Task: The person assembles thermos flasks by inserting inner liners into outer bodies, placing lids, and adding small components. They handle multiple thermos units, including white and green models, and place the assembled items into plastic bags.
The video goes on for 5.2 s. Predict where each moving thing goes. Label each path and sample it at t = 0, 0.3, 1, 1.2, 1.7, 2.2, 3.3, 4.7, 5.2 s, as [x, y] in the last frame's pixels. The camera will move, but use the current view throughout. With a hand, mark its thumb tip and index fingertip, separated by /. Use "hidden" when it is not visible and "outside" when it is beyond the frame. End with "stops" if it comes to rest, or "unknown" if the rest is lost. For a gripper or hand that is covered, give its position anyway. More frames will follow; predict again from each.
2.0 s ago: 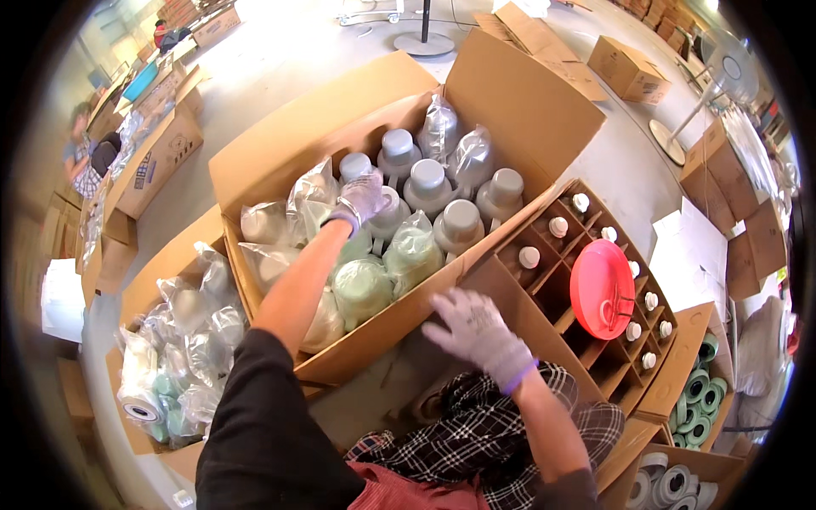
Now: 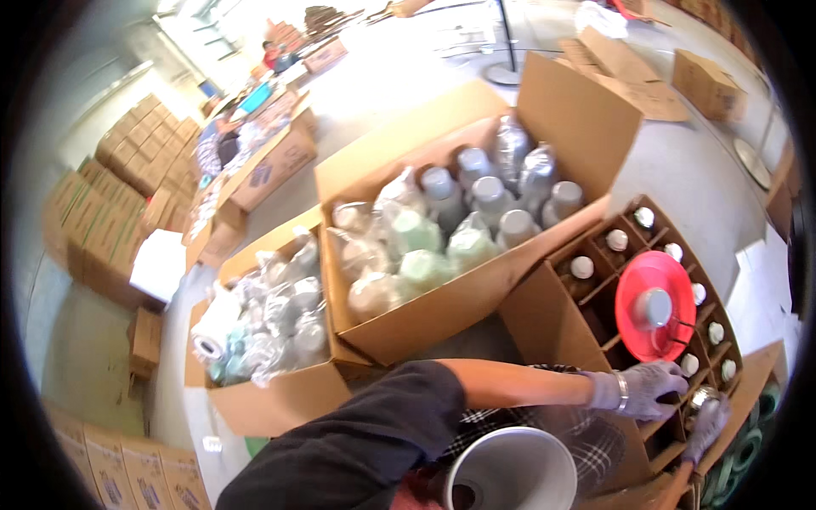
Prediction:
light gray thermos body with handle: [513, 474] [513, 474] [474, 495] [457, 479] [449, 420] [471, 409] [505, 490] [491, 489] [491, 489]
silver glass liner with white stopper: [702, 407] [681, 420] [520, 470] [463, 441] [497, 468] [513, 444] [544, 482] [519, 488] [519, 488]
gray threaded thermos base: hidden hidden hidden hidden hidden hidden outside [656, 379] [659, 425]
left hand: [665, 410]/[679, 387] [707, 333]/[707, 367] [531, 470]/[604, 405] [452, 438]/[505, 406] [432, 425]/[460, 407] [461, 400]/[482, 363] [534, 472]/[567, 467] [616, 310]/[668, 323] [642, 421]/[684, 397]

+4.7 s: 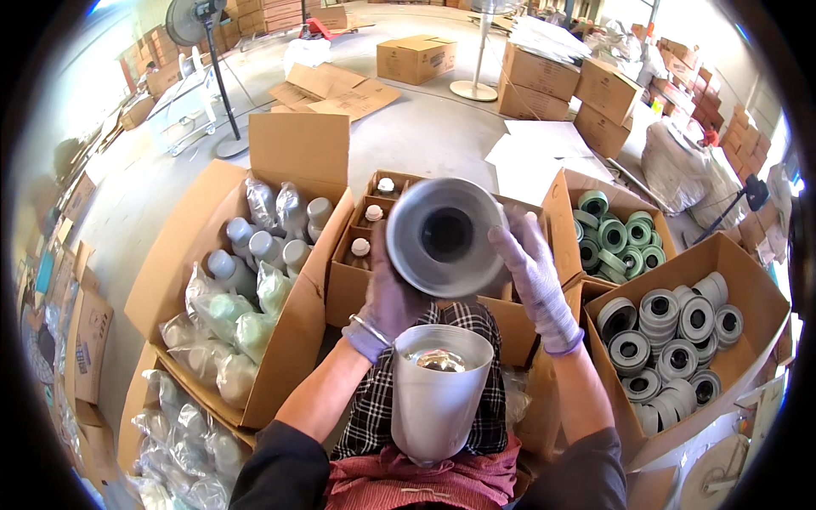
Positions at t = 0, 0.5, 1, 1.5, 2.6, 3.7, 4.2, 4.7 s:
gray threaded thermos base: [446, 237] [486, 264] [438, 238] [481, 250] [488, 264] [493, 296] [504, 243] [488, 289]
left hand: [387, 221]/[429, 209] [468, 268]/[479, 232] [426, 266]/[441, 237] [482, 263]/[473, 216] [474, 305]/[479, 233] [489, 314]/[499, 282] [489, 322]/[490, 244] [455, 343]/[475, 297]
right hand: [502, 226]/[507, 214] [515, 223]/[506, 216] [500, 245]/[488, 228] [488, 271]/[492, 200] [526, 366]/[546, 218] [473, 361]/[506, 269] [520, 388]/[498, 259] [469, 391]/[489, 268]

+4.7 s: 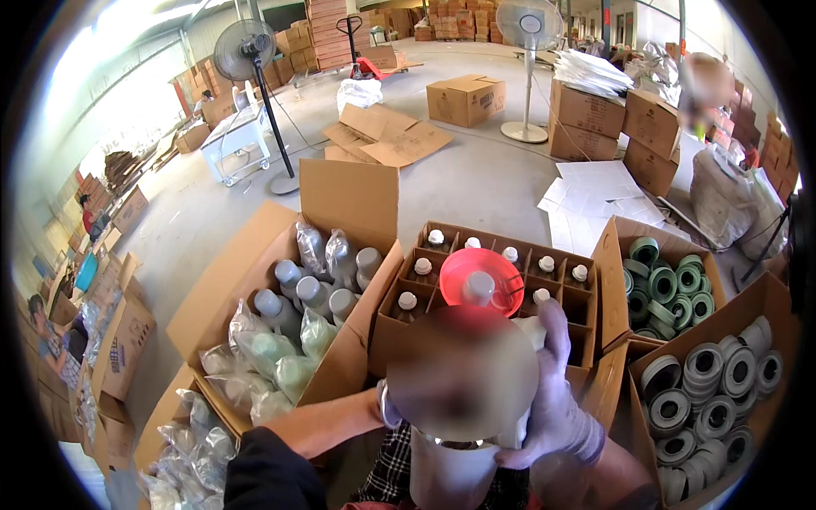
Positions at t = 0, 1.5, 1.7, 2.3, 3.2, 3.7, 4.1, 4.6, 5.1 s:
gray threaded thermos base: [525, 363] [500, 302] [482, 293] [494, 306] [469, 311] [483, 383] [468, 413] [461, 405] [476, 423]
left hand: [489, 410]/[514, 366] [497, 327]/[500, 296] [471, 296]/[489, 278] [474, 315]/[493, 295] [470, 360]/[454, 302] [456, 438]/[491, 374] [426, 461]/[475, 406] [435, 371]/[463, 389] [465, 437]/[462, 415]
right hand: [490, 465]/[523, 349] [512, 321]/[524, 276] [516, 314]/[530, 267] [512, 314]/[519, 279] [467, 346]/[500, 276] [521, 364]/[512, 358] [500, 385]/[481, 381] [489, 385]/[477, 381] [509, 379]/[495, 413]

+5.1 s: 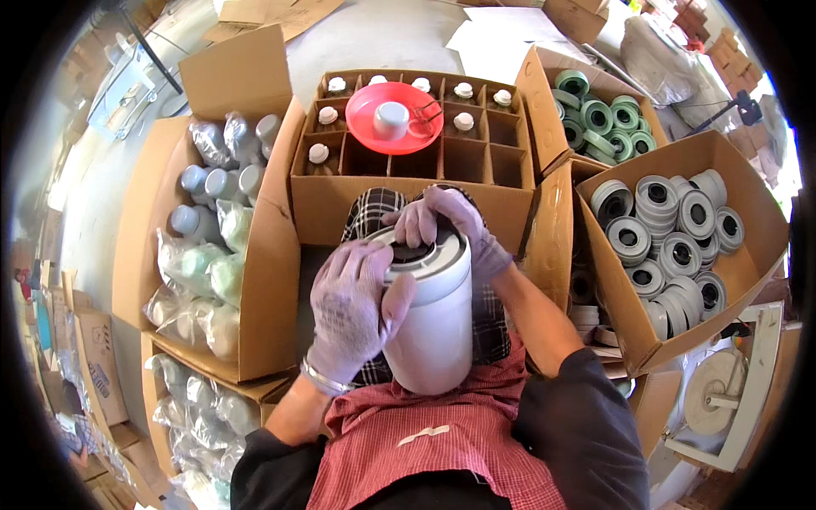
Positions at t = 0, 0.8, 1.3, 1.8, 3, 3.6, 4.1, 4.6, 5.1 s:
light gray thermos body with handle: [425, 325] [458, 343] [443, 308] [462, 277] [391, 316] [327, 299] [316, 293] [319, 286] [318, 274]
gray threaded thermos base: [414, 254] hidden hidden hidden [467, 290] [384, 253] [361, 265] [344, 251] [350, 240]
red-handled pronged wrench: [425, 117] [425, 117] [425, 117] [425, 117] [425, 117] [425, 117] [418, 115] [423, 107] [393, 201]
left hand: [407, 273]/[395, 248] [448, 311]/[453, 310] [422, 272]/[428, 254] [425, 296]/[427, 262] [337, 261]/[362, 262] [269, 254]/[292, 261] [252, 253]/[266, 257] [268, 247]/[286, 248] [304, 223]/[323, 220]
right hand: [437, 193]/[434, 238] [479, 281]/[471, 252] [427, 260]/[423, 227] [501, 247]/[490, 206] [520, 296]/[499, 284] [411, 258]/[388, 228] [409, 110]/[416, 112] [418, 108]/[415, 99] [379, 192]/[350, 185]

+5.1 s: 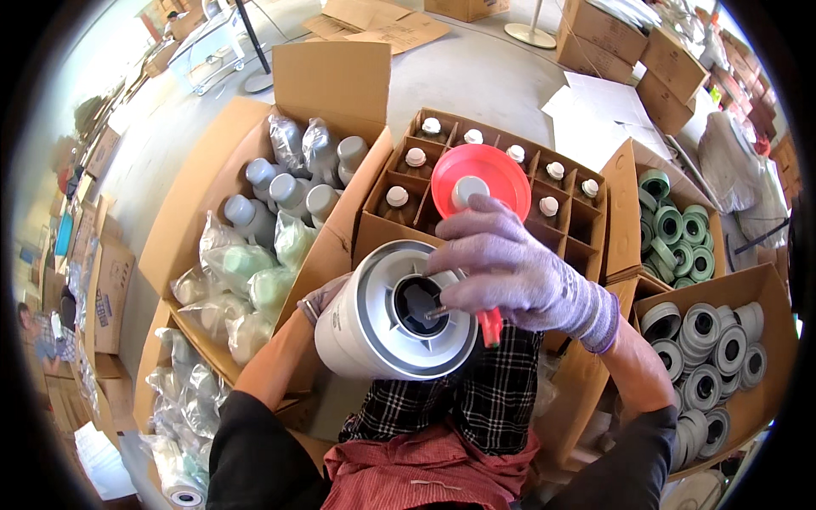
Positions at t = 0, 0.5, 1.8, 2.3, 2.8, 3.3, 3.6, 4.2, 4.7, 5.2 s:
light gray thermos body with handle: [370, 325] [374, 315] [360, 358] [363, 354] [363, 362] [364, 336] [383, 357] [461, 407] [451, 412] [449, 427]
light gray thermos cup cap: [469, 193] [469, 193] [469, 193] [469, 193] [469, 193] [469, 193] [469, 193] [475, 188] [488, 338] [497, 359]
gray threaded thermos base: [416, 307] [437, 296] [404, 352] [418, 342] [414, 357] [402, 315] [451, 399] hidden hidden hidden
red-handled pronged wrench: [482, 306] [514, 277] [410, 328] [463, 343] [434, 396] [476, 317] [530, 210] [515, 204] [505, 200] [505, 200]
left hand: [374, 275]/[394, 277] [321, 285]/[332, 281] [366, 310]/[382, 314] [340, 312]/[354, 315] [362, 316]/[375, 321] [316, 311]/[325, 315] [334, 306]/[340, 294] [450, 422]/[447, 371] [416, 442]/[417, 389] [470, 348]/[492, 302]
right hand: [477, 304]/[455, 295] [502, 276]/[488, 275] [436, 386]/[424, 384] [441, 336]/[438, 341] [433, 382]/[428, 371] [450, 339]/[458, 321] [522, 194]/[523, 201] [464, 198]/[470, 163] [465, 345]/[502, 316] [481, 363]/[511, 309]

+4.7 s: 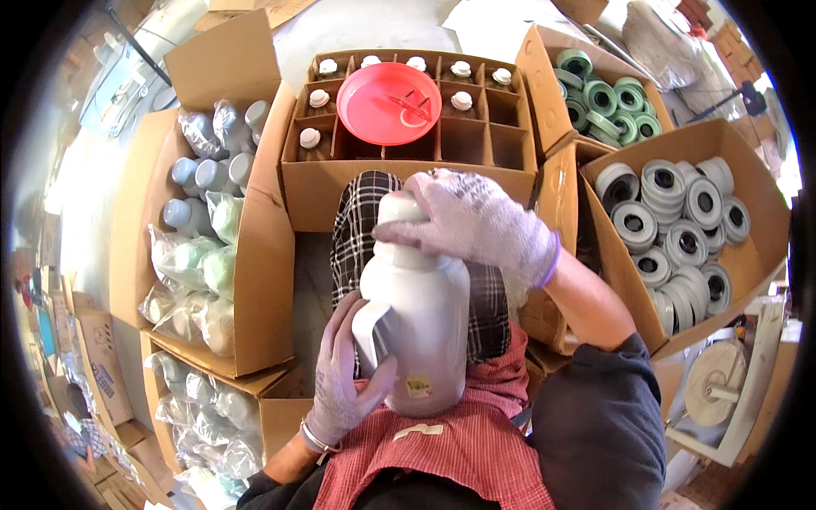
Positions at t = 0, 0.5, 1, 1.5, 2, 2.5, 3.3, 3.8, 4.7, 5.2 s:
light gray thermos body with handle: [416, 325] [412, 338] [400, 320] [404, 323] [417, 323] [417, 323] [417, 323] [437, 308] [540, 399] [545, 402]
light gray thermos cup cap: [404, 222] [414, 236] [392, 225] [399, 225] [407, 225] [407, 225] [407, 225] [377, 249] [550, 383] [563, 399]
clear plastic bag: hidden hidden [505, 275] [525, 174] [445, 86] [391, 140] [399, 230] [439, 292] [544, 403] [550, 405]
left hand: [382, 363]/[358, 302] [387, 236]/[393, 183] [363, 219]/[373, 190] [380, 217]/[400, 203] [425, 104]/[423, 92] [296, 138]/[311, 126] [330, 334]/[338, 317] [473, 460]/[487, 451] [572, 398]/[598, 375] [525, 427]/[538, 416]
right hand: [386, 239]/[422, 204] [405, 249]/[421, 189] [510, 260]/[525, 251] [554, 149]/[545, 152] [517, 53]/[489, 54] [464, 139]/[465, 125] [478, 301]/[476, 284] [523, 366]/[530, 329] [544, 420]/[554, 411] [595, 388]/[607, 394]

